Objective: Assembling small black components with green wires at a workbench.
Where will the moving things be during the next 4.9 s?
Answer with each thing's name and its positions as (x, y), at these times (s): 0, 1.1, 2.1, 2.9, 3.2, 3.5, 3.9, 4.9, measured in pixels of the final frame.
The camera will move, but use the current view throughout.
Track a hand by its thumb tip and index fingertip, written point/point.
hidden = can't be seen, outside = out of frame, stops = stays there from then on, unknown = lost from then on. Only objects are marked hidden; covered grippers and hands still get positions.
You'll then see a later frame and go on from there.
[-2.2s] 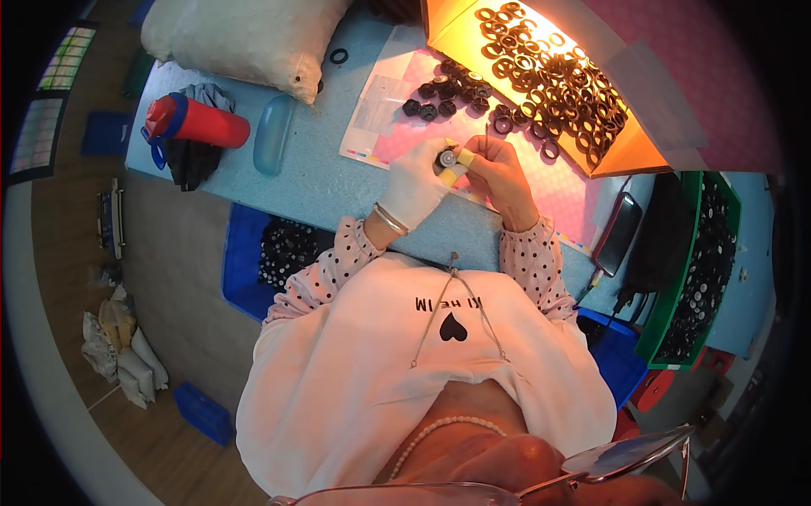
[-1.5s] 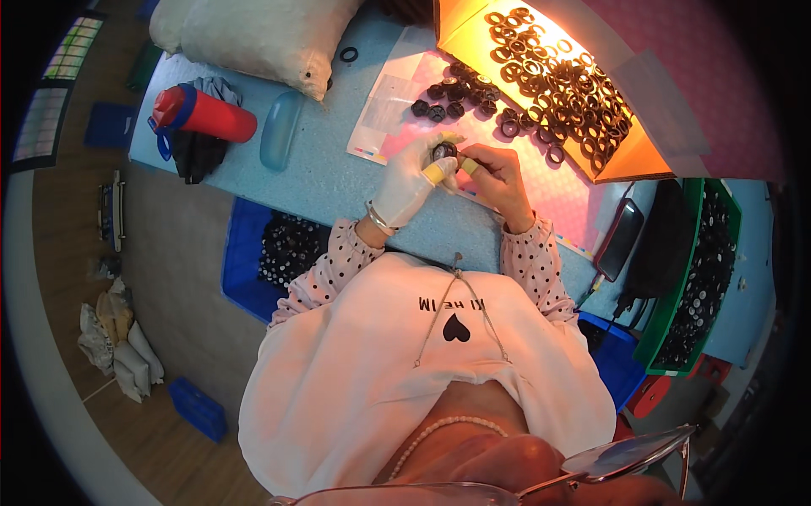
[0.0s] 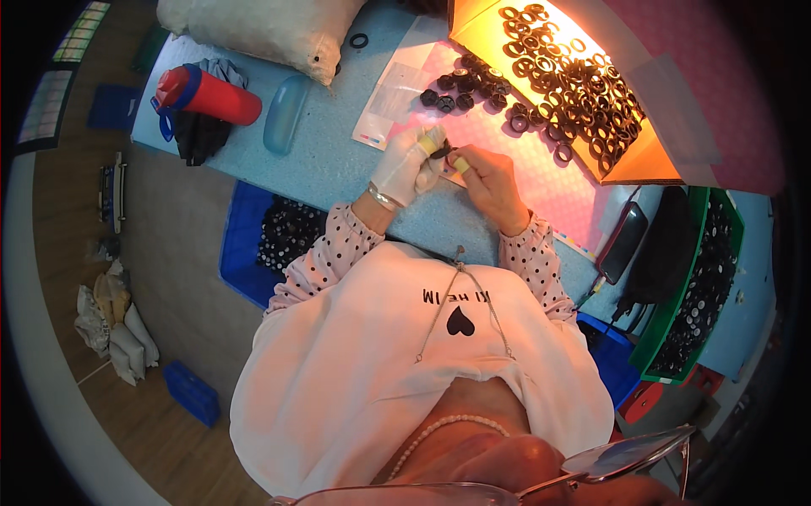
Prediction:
thin metal pick tool: (454, 154) (479, 137) (471, 160) (483, 149) (466, 147) (451, 145) (501, 119) hidden
black ring-shaped case: (440, 149) (433, 136) hidden (420, 150) hidden hidden hidden hidden
black ring-shaped case: hidden (454, 157) (454, 157) (454, 157) (457, 158) (461, 143) (470, 125) (470, 125)
black ring-shaped case: hidden hidden hidden hidden hidden hidden (521, 111) (497, 120)
left hand: (439, 130)/(441, 153) (432, 118)/(434, 131) (453, 139)/(462, 135) (420, 145)/(438, 140) (307, 236)/(317, 240) (273, 255)/(269, 258) (394, 119)/(395, 107) (561, 46)/(562, 36)
right hand: (462, 169)/(454, 162) (463, 156)/(466, 151) (457, 156)/(459, 140) (468, 152)/(468, 136) (459, 166)/(455, 152) (461, 153)/(462, 143) (511, 136)/(510, 118) (506, 134)/(504, 107)

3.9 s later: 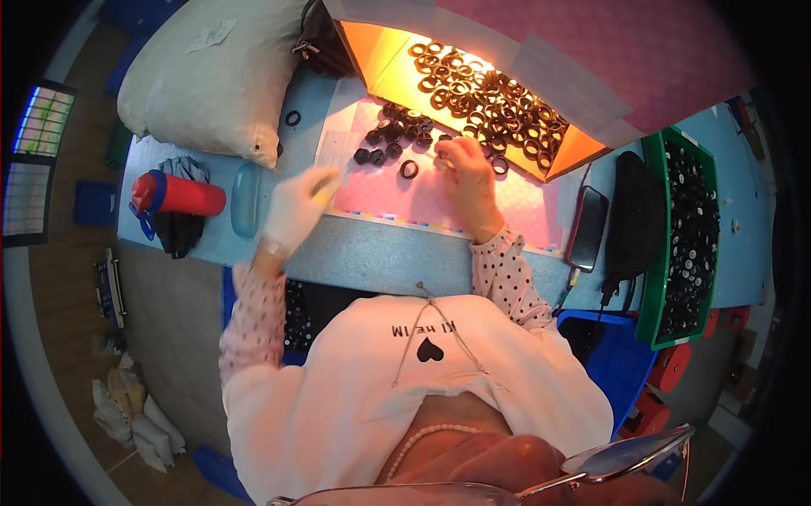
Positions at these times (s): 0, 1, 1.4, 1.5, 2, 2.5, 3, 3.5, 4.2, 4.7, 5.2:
thin metal pick tool: (432, 154) hidden hidden hidden hidden hidden (499, 143) (465, 148) (458, 156) (454, 161) (454, 162)
black ring-shaped case: hidden hidden hidden hidden hidden hidden (442, 124) (410, 160) (412, 168) (409, 176) (406, 182)
round black and silver module: hidden hidden hidden hidden hidden hidden (460, 136) (424, 165) (417, 174) (413, 177) (410, 180)
black ring-shaped case: (445, 142) (426, 160) (417, 160) stops
left hand: (335, 184)/(335, 172) (477, 63)/(476, 52) (473, 70)/(471, 58) (472, 70)/(470, 58) (478, 68)/(474, 56) (474, 72)/(471, 65) (437, 117)/(447, 112) (401, 150)/(413, 147) (408, 180)/(408, 157) (420, 188)/(409, 162) (420, 186)/(409, 165)
right hand: (446, 167)/(440, 151) (442, 166)/(432, 142) (448, 164)/(441, 134) (444, 162)/(440, 136) (435, 155)/(441, 147) (437, 154)/(439, 139) (470, 136)/(465, 129) (432, 165)/(426, 155) (424, 173)/(429, 166) (420, 177)/(428, 174) (421, 179)/(425, 178)

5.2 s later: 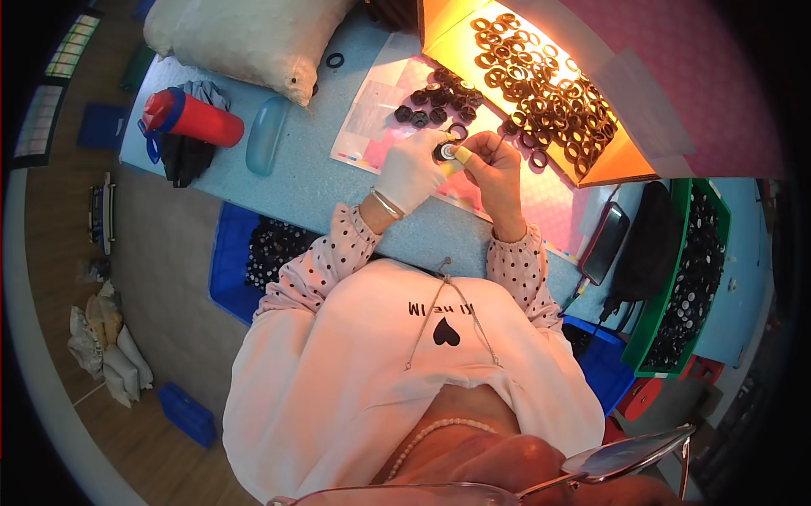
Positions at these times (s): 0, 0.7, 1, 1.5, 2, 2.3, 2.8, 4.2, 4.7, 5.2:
thin metal pick tool: (498, 144) (450, 153) (457, 156) (451, 169) (444, 168) (439, 168) (429, 171) (434, 162) (437, 159) hidden
black ring-shaped case: (444, 152) (433, 147) (436, 153) (430, 158) (429, 163) (427, 164) (418, 160) (417, 162) (403, 154) hidden
round black and silver module: (449, 151) (431, 147) (434, 153) (430, 158) (425, 162) hidden hidden hidden hidden hidden
left hand: (456, 160)/(451, 135) (442, 154)/(441, 137) (442, 162)/(444, 143) (440, 168)/(437, 147) (439, 163)/(437, 170) (424, 150)/(430, 172) (410, 138)/(422, 165) (410, 145)/(429, 160) (393, 139)/(409, 149) (420, 154)/(432, 162)
right hand: (460, 153)/(465, 152) (455, 162)/(446, 149) (457, 161)/(453, 155) (458, 175)/(453, 173) (444, 176)/(445, 177) (439, 175)/(439, 176) (434, 178)/(438, 182) (431, 169)/(438, 178) (438, 169)/(445, 174) (428, 174)/(432, 157)

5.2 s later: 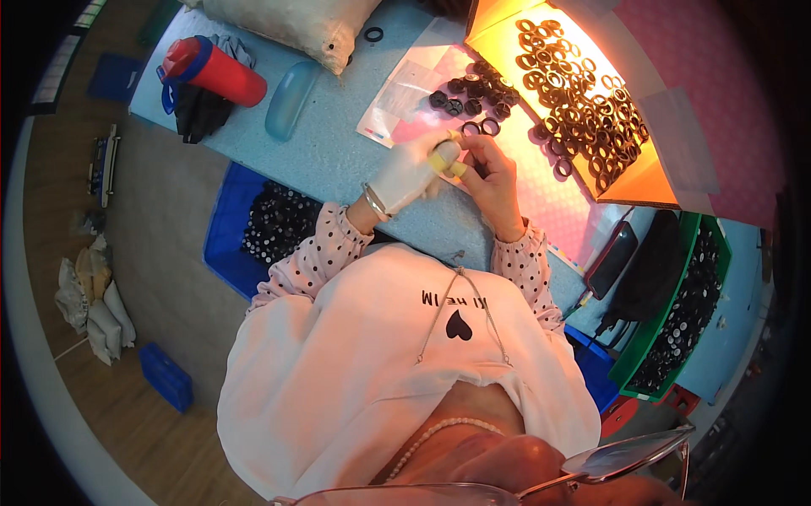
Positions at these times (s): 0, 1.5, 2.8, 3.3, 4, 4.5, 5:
round black and silver module: hidden hidden (507, 129) (496, 135) (495, 135) (495, 132) (486, 142)
left hand: (451, 142)/(460, 152) (300, 197)/(306, 198) (490, 123)/(492, 118) (562, 81)/(562, 79) (568, 69)/(566, 70) (476, 113)/(491, 111) (474, 128)/(488, 123)
right hand: (454, 164)/(460, 147) (500, 139)/(495, 116) (512, 132)/(513, 134) (498, 136)/(506, 143) (494, 135)/(502, 136) (508, 135)/(504, 130) (496, 144)/(493, 139)

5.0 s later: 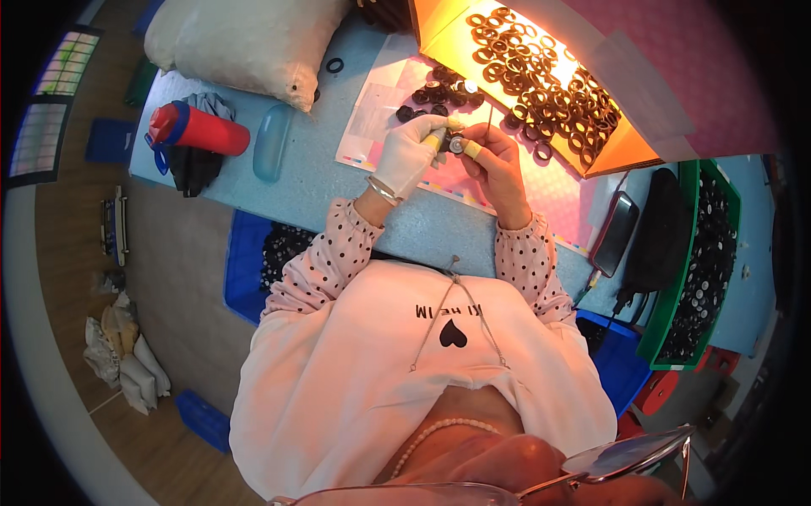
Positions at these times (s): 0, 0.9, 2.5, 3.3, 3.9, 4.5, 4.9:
thin metal pick tool: (489, 121) (489, 129) (453, 146) (453, 157) (451, 168) (447, 165) (442, 163)
black ring-shaped case: (449, 139) (431, 132) (427, 140) (431, 154) (427, 163) (428, 168) (426, 159)
round black and silver module: (457, 144) (456, 148) (424, 143) (430, 154) (425, 164) hidden hidden
left hand: (444, 133)/(457, 125) (435, 128)/(438, 116) (435, 146)/(428, 133) (435, 162)/(440, 141) (433, 171)/(433, 152) (432, 156)/(437, 166) (421, 139)/(433, 159)
right hand: (468, 145)/(464, 140) (468, 148)/(464, 145) (462, 150)/(458, 149) (460, 162)/(455, 167) (460, 172)/(461, 175) (457, 176)/(453, 178) (445, 172)/(443, 172)

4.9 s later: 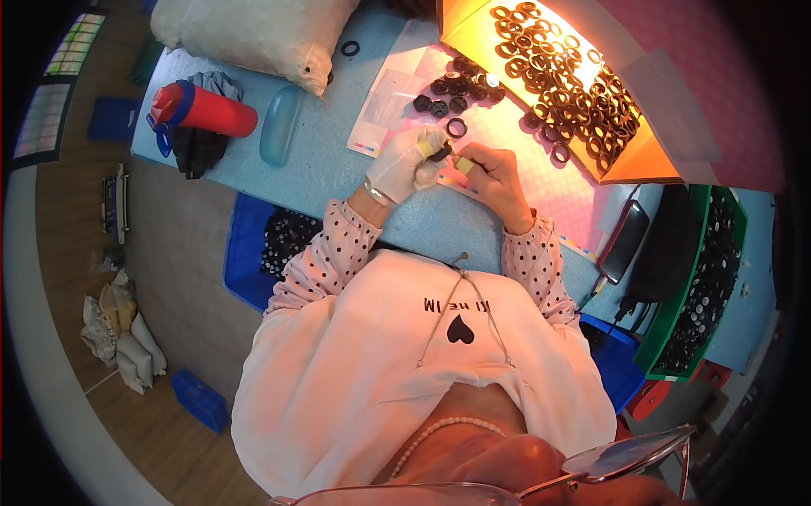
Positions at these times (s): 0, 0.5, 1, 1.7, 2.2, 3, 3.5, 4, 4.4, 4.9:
thin metal pick tool: (457, 157) (459, 158) (465, 150) hidden hidden hidden hidden hidden hidden (538, 116)
black ring-shaped case: (441, 152) (440, 156) (420, 144) (372, 192) hidden hidden hidden hidden hidden hidden
round black and silver module: hidden hidden hidden hidden hidden hidden (492, 103) (494, 108) (496, 112) (498, 118)
left hand: (437, 131)/(448, 152) (435, 131)/(456, 151) (411, 123)/(439, 135) (386, 198)/(391, 187) (297, 223)/(299, 225) (494, 103)/(494, 97) (523, 73)/(513, 69) (556, 58)/(550, 52) (548, 62)/(544, 54) (469, 103)/(483, 95)
right hand: (459, 166)/(457, 166) (460, 165)/(458, 164) (460, 162)/(460, 163) (462, 157)/(458, 154) (473, 145)/(465, 130) (503, 123)/(504, 101) (499, 129)/(501, 105) (509, 125)/(510, 108) (515, 122)/(516, 109) (505, 122)/(505, 116)

